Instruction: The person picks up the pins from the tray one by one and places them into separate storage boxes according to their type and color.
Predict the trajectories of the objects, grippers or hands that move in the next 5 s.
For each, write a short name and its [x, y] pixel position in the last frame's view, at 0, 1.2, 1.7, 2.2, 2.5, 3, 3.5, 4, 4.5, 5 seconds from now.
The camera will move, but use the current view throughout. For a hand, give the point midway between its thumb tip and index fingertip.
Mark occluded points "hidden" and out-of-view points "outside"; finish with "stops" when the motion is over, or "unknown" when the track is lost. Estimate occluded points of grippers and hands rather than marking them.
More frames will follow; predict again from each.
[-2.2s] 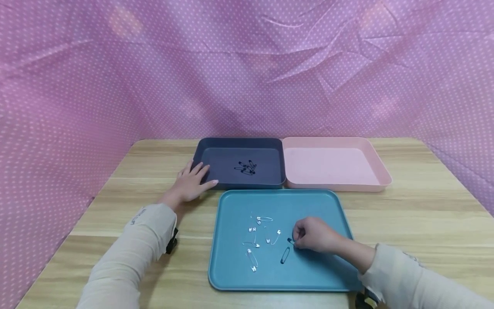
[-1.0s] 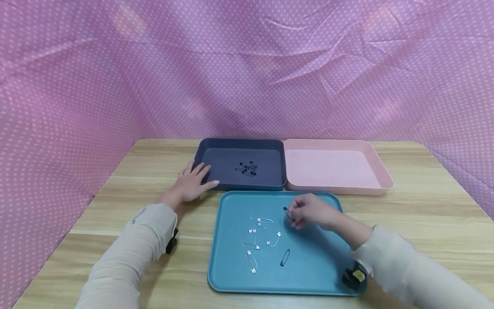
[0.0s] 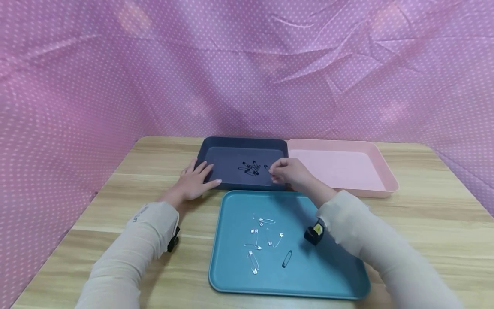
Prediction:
black safety pin: [268, 169] [256, 164] [255, 165] hidden hidden hidden hidden hidden hidden hidden
right hand: [267, 170] [256, 161] [255, 160] [257, 160] [261, 162] [274, 177] [283, 201] [287, 223] [286, 241] [285, 250]

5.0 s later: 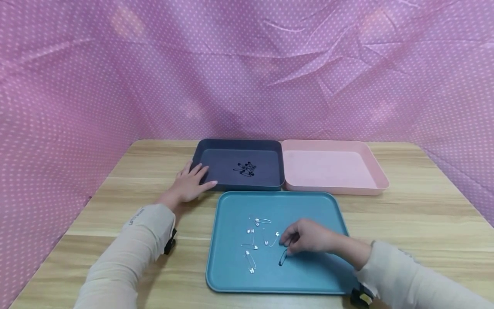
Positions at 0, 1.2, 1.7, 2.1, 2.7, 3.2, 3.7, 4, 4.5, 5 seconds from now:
black safety pin: [283, 257] [280, 256] [274, 237] [270, 205] [261, 176] [248, 167] [241, 166] [240, 165] [239, 166] hidden
right hand: [280, 248] [282, 252] [277, 235] [272, 205] [263, 178] [250, 168] [241, 168] [239, 167] stops

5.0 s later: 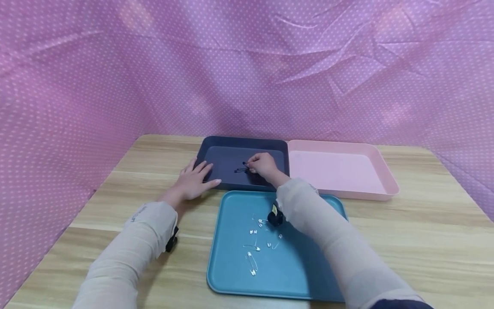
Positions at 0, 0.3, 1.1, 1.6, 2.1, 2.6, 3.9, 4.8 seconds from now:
right hand: [244, 164] [249, 163] [279, 161] [313, 164] [345, 169] [364, 174] [368, 173] unknown

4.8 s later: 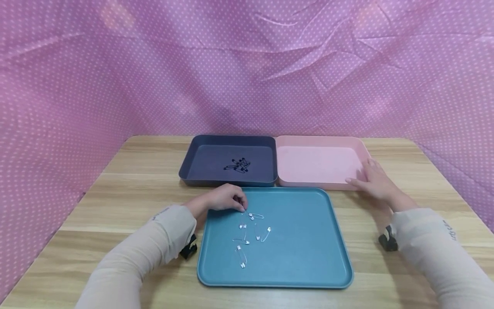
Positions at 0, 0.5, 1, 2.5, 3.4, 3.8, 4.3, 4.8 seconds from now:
silver safety pin: [248, 215] [249, 213] [246, 213] [253, 194] [283, 181] [298, 170] [308, 169] [312, 172]
left hand: [241, 209] [242, 210] [238, 209] [246, 188] [276, 173] [290, 166] [301, 165] [305, 168]

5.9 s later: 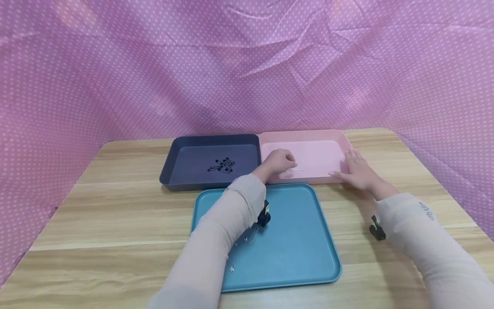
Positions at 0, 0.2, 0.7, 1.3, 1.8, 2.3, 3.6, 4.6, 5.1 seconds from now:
silver safety pin: [244, 207] [244, 207] [244, 207] [244, 207] [244, 207] [244, 207] [244, 209] [253, 191] [276, 174]
left hand: [292, 164] [291, 163] [282, 165] [265, 178] [250, 190] [245, 200] [239, 209] [251, 189] [268, 171]

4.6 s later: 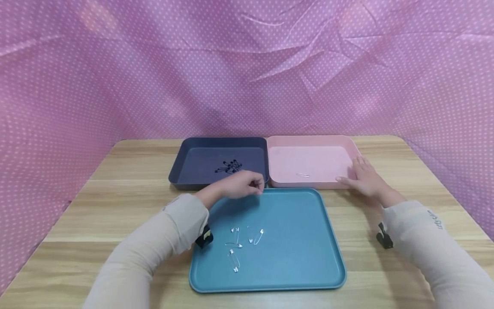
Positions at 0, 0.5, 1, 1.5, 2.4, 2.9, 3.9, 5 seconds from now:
silver safety pin: [261, 195] [283, 178] [295, 167] [306, 166] [305, 170] [304, 171] stops
left hand: [259, 193] [276, 175] [287, 167] [298, 165] [295, 170] [297, 168] [293, 163] [255, 190]

